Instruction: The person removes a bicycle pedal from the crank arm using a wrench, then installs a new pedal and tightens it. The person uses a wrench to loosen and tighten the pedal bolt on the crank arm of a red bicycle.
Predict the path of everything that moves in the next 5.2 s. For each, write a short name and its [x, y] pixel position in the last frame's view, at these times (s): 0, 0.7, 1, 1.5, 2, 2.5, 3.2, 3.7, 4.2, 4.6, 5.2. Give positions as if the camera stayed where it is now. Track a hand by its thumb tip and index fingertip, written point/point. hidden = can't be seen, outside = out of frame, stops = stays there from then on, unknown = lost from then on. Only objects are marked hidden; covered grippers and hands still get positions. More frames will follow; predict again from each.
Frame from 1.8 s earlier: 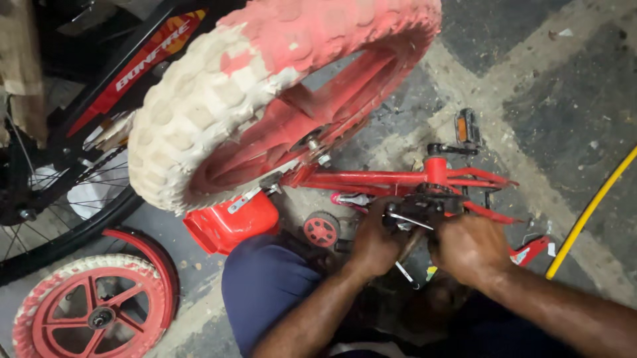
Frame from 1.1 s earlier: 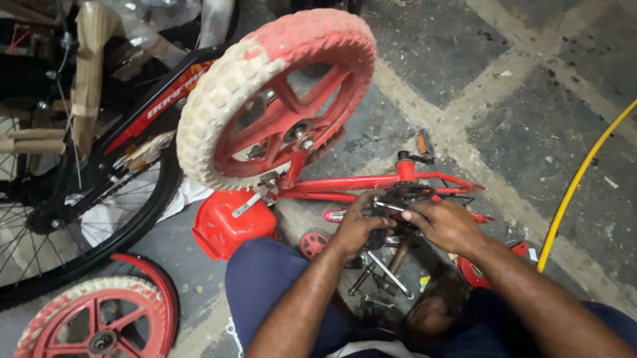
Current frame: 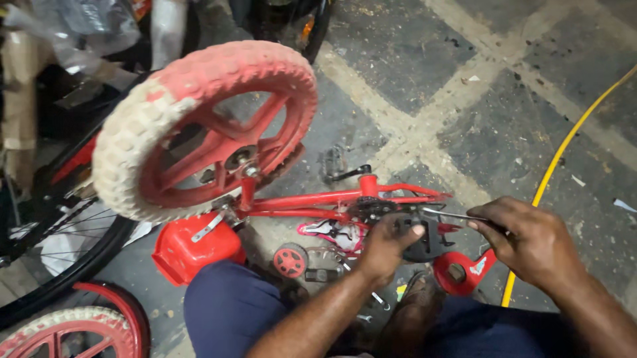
silver combination wrench: [458, 216] [459, 223] [422, 234] hidden hidden hidden hidden hidden hidden hidden [394, 239]
dark grey bicycle pedal: [418, 239] [405, 251] [393, 255] [396, 255] [384, 254] stops
black crankset with chainring: [373, 210] [372, 214] [378, 213] [386, 214] [384, 212] [385, 213] [376, 214] [370, 217] stops
black pedal with orange reflector: [333, 163] [333, 163] [333, 163] [333, 163] [333, 163] [341, 123] [355, 122] [351, 132] stops
left hand: [422, 230]/[421, 218] [413, 245]/[404, 233] [398, 253]/[386, 239] [406, 254]/[397, 244] [373, 152]/[368, 151] [366, 138]/[381, 167] [360, 139]/[366, 170] [350, 139]/[358, 170] [347, 144]/[357, 174] [353, 141]/[358, 169] [354, 140]/[357, 169]
right hand: [471, 225]/[472, 215] [470, 227]/[471, 217] [439, 238]/[430, 228] [425, 239]/[397, 231] [385, 237]/[377, 229] [380, 248]/[375, 241] [333, 263]/[336, 261] [315, 249]/[315, 237] [335, 259]/[338, 257] [359, 264]/[359, 257] [435, 222]/[427, 212]

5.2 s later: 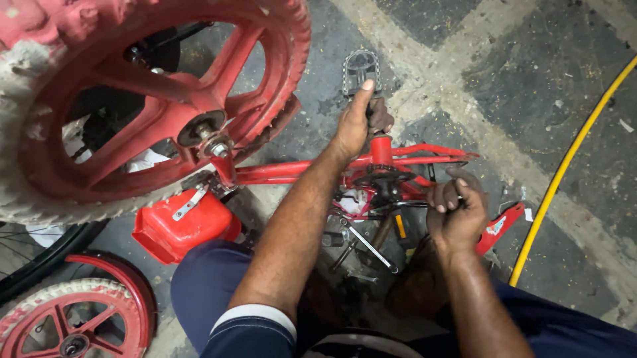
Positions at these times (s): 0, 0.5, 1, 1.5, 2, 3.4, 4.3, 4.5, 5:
black crankset with chainring: [384, 178] [381, 178] [380, 179] [369, 173] [375, 177] [376, 173] [385, 180] [388, 179] [390, 186]
black pedal with orange reflector: [361, 73] [371, 73] [361, 72] [317, 98] [369, 139] stops
left hand: [366, 84]/[369, 121] [375, 82]/[386, 104] [359, 83]/[379, 117] [324, 109]/[318, 114] [376, 201]/[371, 166] [371, 171]/[378, 161] [387, 168]/[385, 154] [390, 168]/[393, 154] [395, 190]/[389, 173]
right hand: [462, 185]/[453, 174] [316, 254]/[317, 249] [344, 267]/[342, 255] [411, 201]/[414, 185] [382, 186]/[383, 164] [382, 187]/[381, 167] [385, 201]/[402, 173] [388, 199]/[395, 187] [335, 272]/[339, 255]

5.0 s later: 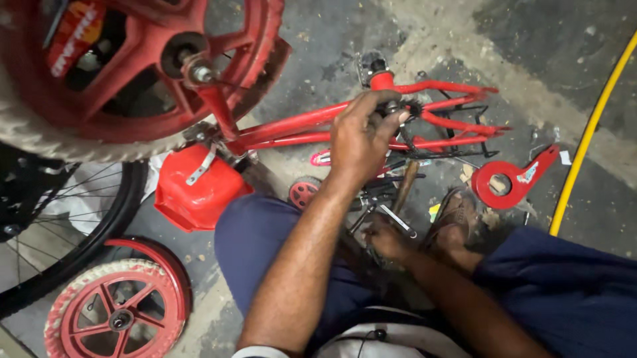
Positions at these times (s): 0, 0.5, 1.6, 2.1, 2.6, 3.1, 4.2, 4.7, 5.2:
dark grey bicycle pedal: [380, 189] hidden [399, 153] [402, 145] [402, 143] [397, 145] [385, 148] [381, 149] [376, 151]
left hand: [404, 115]/[395, 97] [397, 128]/[402, 93] [347, 96]/[394, 91] [348, 98]/[395, 93] [372, 110]/[396, 95] [413, 185]/[390, 87] [350, 109]/[380, 104] [350, 114]/[375, 102] [372, 139]/[361, 101]
right hand: [360, 232]/[363, 216] [381, 207]/[372, 174] [404, 156]/[406, 136] [408, 145]/[403, 133] [406, 139]/[403, 126] [402, 137]/[396, 127] [385, 140]/[385, 131] [381, 143]/[379, 135] [373, 168]/[379, 133]

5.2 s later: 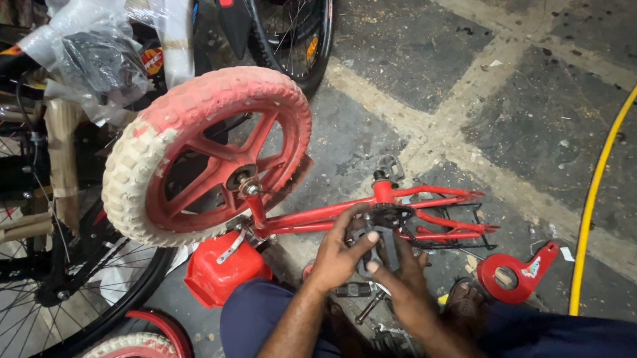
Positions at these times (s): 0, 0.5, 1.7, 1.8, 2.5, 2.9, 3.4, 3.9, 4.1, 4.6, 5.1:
silver combination wrench: hidden hidden hidden hidden hidden hidden hidden hidden hidden [406, 283] [378, 234]
dark grey bicycle pedal: [377, 251] [355, 264] [354, 268] [354, 266] [358, 265] [359, 264] [356, 269] [353, 268] [353, 269] [361, 262] [366, 259]
left hand: [374, 239]/[365, 207] [355, 244]/[353, 223] [347, 234]/[353, 234] [347, 235]/[352, 234] [363, 263]/[350, 229] [359, 254]/[350, 225] [358, 252]/[353, 228] [361, 253]/[356, 229] [358, 252]/[355, 230] [367, 244]/[360, 224] [367, 243]/[361, 224]
right hand: [376, 264]/[381, 233] [394, 259]/[388, 251] [359, 285]/[358, 277] [359, 284]/[356, 277] [368, 277]/[362, 268] [398, 264]/[398, 257] [410, 339]/[409, 337] [399, 346]/[404, 343] [385, 341]/[387, 335] [423, 297]/[421, 289] [410, 251]/[389, 229]

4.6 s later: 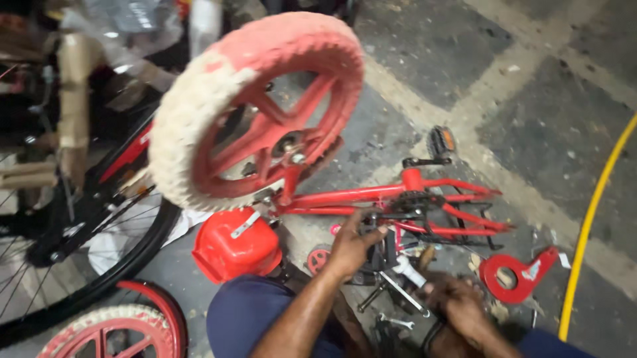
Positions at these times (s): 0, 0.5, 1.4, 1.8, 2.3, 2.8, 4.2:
silver combination wrench: [412, 274] [399, 222] [430, 217] [433, 219] [404, 219] [391, 220] [402, 214]
right hand: [428, 289]/[426, 282] [430, 242]/[413, 218] [429, 228]/[448, 196] [433, 226]/[456, 197] [430, 247]/[417, 216] [420, 240]/[397, 216] [434, 225]/[425, 210]

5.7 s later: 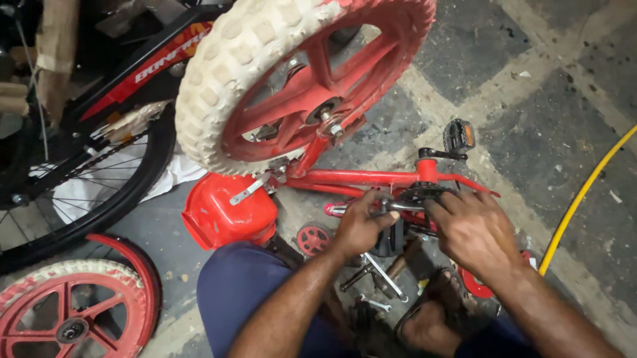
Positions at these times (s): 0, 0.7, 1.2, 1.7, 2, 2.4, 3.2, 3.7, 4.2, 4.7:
silver combination wrench: [410, 208] [417, 221] [421, 228] [403, 205] [412, 208] hidden hidden hidden [415, 203] [418, 207]
dark grey bicycle pedal: [389, 236] [387, 238] [393, 235] [393, 236] [394, 237] [391, 237] [398, 228] [400, 238] [401, 229] [393, 232]
left hand: [395, 217]/[389, 198] [396, 219]/[388, 199] [402, 227]/[393, 189] [402, 221]/[397, 197] [402, 222]/[398, 199] [398, 219]/[396, 196] [410, 220]/[406, 188] [406, 221]/[402, 188] [411, 218]/[407, 193] [402, 219]/[395, 191]
right hand: [446, 225]/[432, 208] [375, 242]/[371, 228] [437, 243]/[440, 230] [422, 217]/[416, 204] [440, 226]/[432, 211] [391, 237]/[387, 224] [443, 200]/[446, 195] [409, 218]/[412, 212] [437, 213]/[433, 200] [430, 213]/[443, 216]

